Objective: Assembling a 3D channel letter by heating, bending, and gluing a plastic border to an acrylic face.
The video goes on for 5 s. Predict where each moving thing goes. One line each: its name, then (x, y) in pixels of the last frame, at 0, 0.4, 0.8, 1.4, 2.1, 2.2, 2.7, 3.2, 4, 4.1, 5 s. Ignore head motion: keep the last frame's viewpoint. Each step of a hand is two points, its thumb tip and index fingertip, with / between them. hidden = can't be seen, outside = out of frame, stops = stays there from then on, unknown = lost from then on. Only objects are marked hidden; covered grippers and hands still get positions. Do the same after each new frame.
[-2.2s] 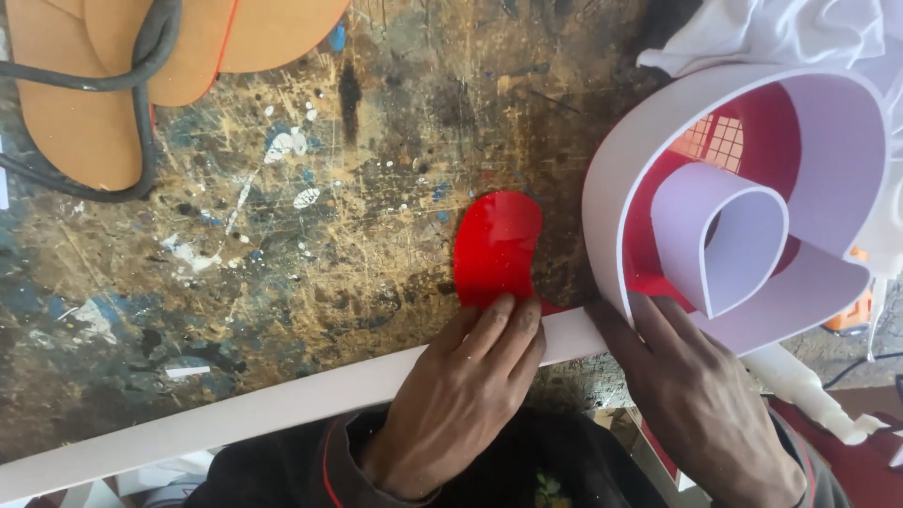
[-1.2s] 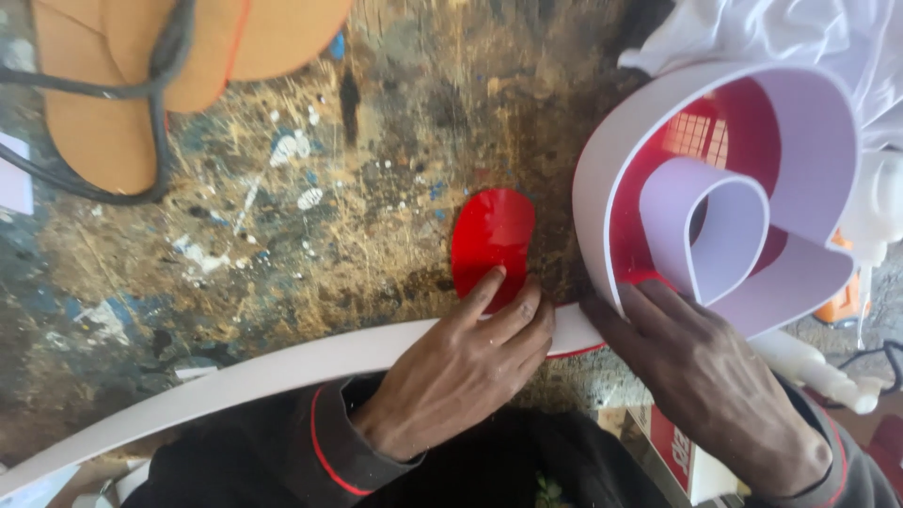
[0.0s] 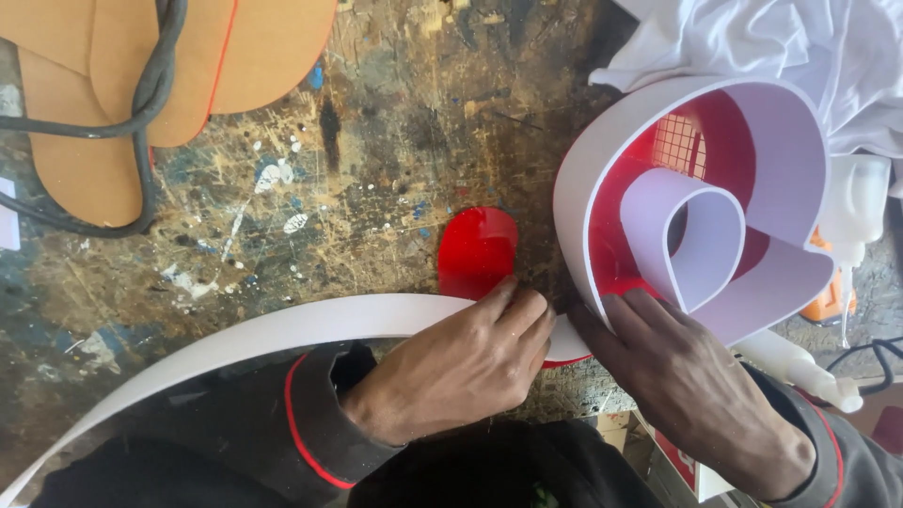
long white plastic border strip: (346, 316) (343, 301) (355, 297) (354, 295) (355, 292) (355, 296) (337, 278) (353, 296) (345, 377) (346, 386) (341, 359)
left hand: (526, 330)/(515, 324) (533, 333)/(541, 314) (539, 327)/(545, 297) (545, 321)/(541, 302) (536, 320)/(537, 306) (539, 321)/(531, 312) (534, 313)/(525, 312) (536, 322)/(534, 304) (526, 309)/(534, 300) (533, 309)/(543, 295) (542, 296)/(550, 281)
right hand: (624, 336)/(582, 310) (619, 347)/(590, 328) (618, 342)/(603, 346) (613, 340)/(600, 340) (619, 333)/(607, 347) (628, 357)/(598, 343) (616, 395)/(628, 400) (632, 380)/(627, 374) (632, 269)/(671, 250) (623, 259)/(660, 237) (590, 275)/(596, 323)

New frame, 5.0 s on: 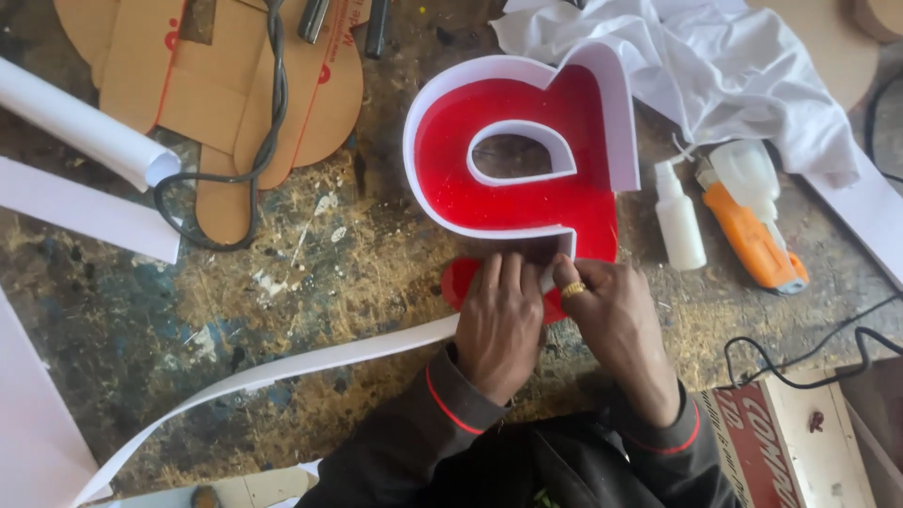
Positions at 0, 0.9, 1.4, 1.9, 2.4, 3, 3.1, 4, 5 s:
long white plastic border strip: (374, 347) (379, 327) (361, 324) (353, 313) (353, 307) (362, 313) (361, 311) (356, 301) (329, 293)
left hand: (528, 292)/(528, 276) (526, 272)/(528, 263) (489, 305)/(498, 274) (488, 303)/(494, 282) (496, 296)/(494, 278) (503, 293)/(505, 272) (501, 289)/(504, 268) (492, 283)/(496, 266) (473, 288)/(495, 278)
right hand: (555, 264)/(573, 307) (578, 275)/(548, 265) (580, 285)/(553, 272) (567, 282)/(549, 267) (569, 282)/(546, 268) (569, 278)/(548, 266) (572, 279)/(549, 269) (572, 283)/(550, 274) (676, 325)/(679, 307)

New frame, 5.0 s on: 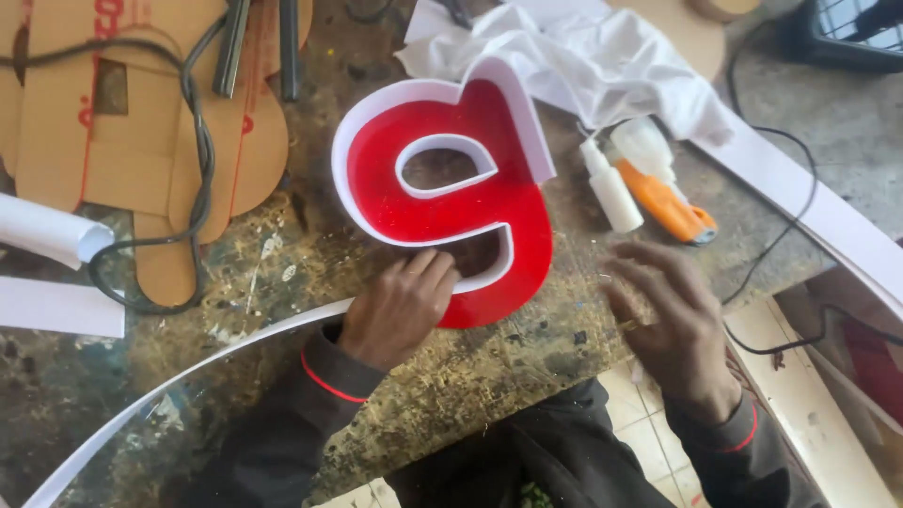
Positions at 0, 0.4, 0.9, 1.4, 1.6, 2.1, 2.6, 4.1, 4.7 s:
translucent glue bottle with long nozzle: (645, 150) (645, 150) (641, 133) (608, 283) (583, 328) (582, 302) (581, 302) (551, 325) (548, 333)
left hand: (428, 292)/(446, 278) (425, 294)/(446, 278) (438, 286)/(444, 277) (445, 289)/(451, 281) (443, 288)/(450, 279) (448, 287)/(449, 281) stops
right hand: (602, 281)/(599, 264) (628, 253)/(661, 224) (624, 140)/(660, 139) (597, 291)/(601, 257) (570, 336)/(600, 308) (563, 303)/(596, 289) (562, 305)/(592, 292) (535, 330)/(562, 313) (531, 337)/(559, 319)

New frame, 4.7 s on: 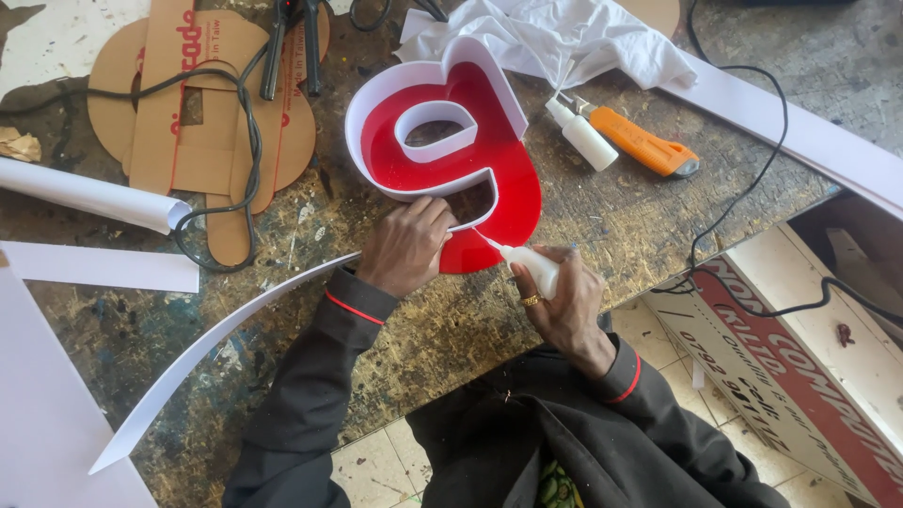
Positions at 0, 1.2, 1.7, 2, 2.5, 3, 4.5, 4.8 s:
long white plastic border strip: (308, 275) (306, 277) (310, 280) (311, 277) (338, 302) (337, 299) (359, 319) (362, 321)
translucent glue bottle with long nozzle: (536, 270) (574, 148) (545, 140) stops
right hand: (517, 269)/(542, 253) (564, 161)/(600, 137) (591, 158)/(600, 126) (517, 237)/(542, 203) (509, 213)/(512, 173) (506, 202)/(515, 208) (484, 193)/(518, 234) (487, 196)/(527, 236)

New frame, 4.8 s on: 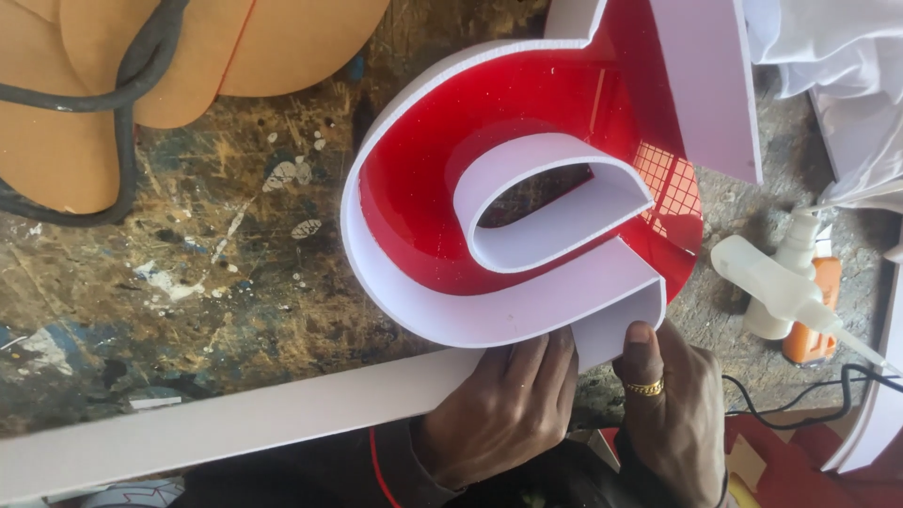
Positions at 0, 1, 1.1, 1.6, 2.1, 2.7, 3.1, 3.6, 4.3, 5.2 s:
long white plastic border strip: (346, 399) (348, 412) (346, 417) (346, 428) (349, 427) (345, 433) (342, 408) (335, 408) (338, 427) (322, 438)
left hand: (570, 351)/(558, 330) (571, 344)/(554, 322) (572, 344)/(552, 326) (562, 348)/(547, 337) (560, 352)/(535, 365) (539, 357)/(536, 329) (532, 369)/(524, 350) (527, 369)/(529, 352) (527, 375)/(525, 348) (524, 364)/(518, 352)
right hand: (641, 331)/(633, 378) (633, 324)/(636, 365) (633, 327)/(632, 363) (659, 362)/(648, 342) (632, 324)/(584, 292) (624, 329)/(575, 299) (633, 321)/(567, 302) (622, 324)/(563, 302) (628, 314)/(571, 305) (635, 302)/(584, 307)

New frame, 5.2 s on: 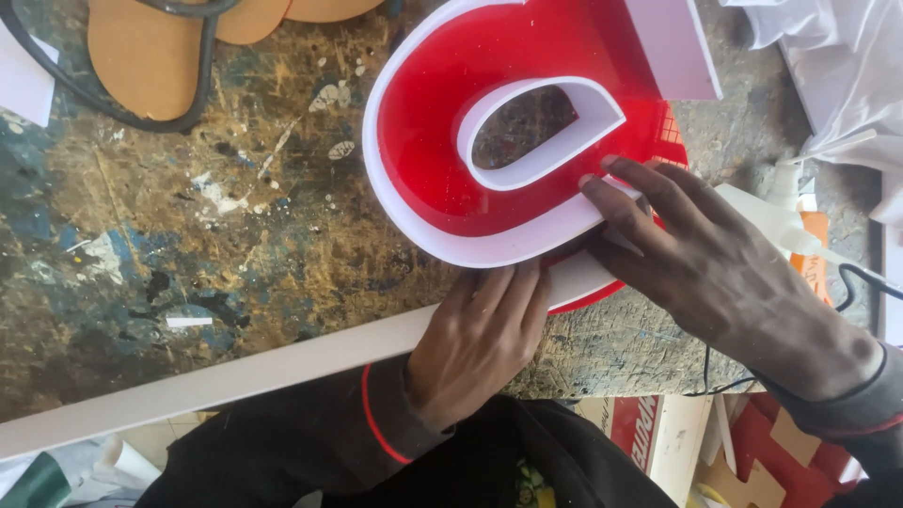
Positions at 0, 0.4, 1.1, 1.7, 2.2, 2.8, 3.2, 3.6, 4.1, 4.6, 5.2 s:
long white plastic border strip: (346, 347) (345, 359) (356, 317) (351, 302) (352, 304) (350, 313) (355, 314) (352, 309) (345, 300) (348, 294) (344, 285)
left hand: (537, 286)/(531, 274) (502, 289)/(517, 275) (517, 277)/(516, 260) (527, 270)/(527, 246) (527, 267)/(527, 238) (539, 288)/(577, 223) (543, 281)/(574, 221) (540, 275)/(565, 222) (541, 267)/(547, 232) (541, 264)/(545, 230) (546, 267)/(553, 225)
right hand: (640, 232)/(593, 229) (642, 234)/(605, 230) (609, 248)/(574, 195) (604, 255)/(572, 192) (627, 262)/(589, 226) (635, 275)/(607, 258) (632, 266)/(617, 263) (630, 278)/(592, 243) (622, 274)/(595, 243) (627, 266)/(596, 246) (632, 253)/(605, 258)

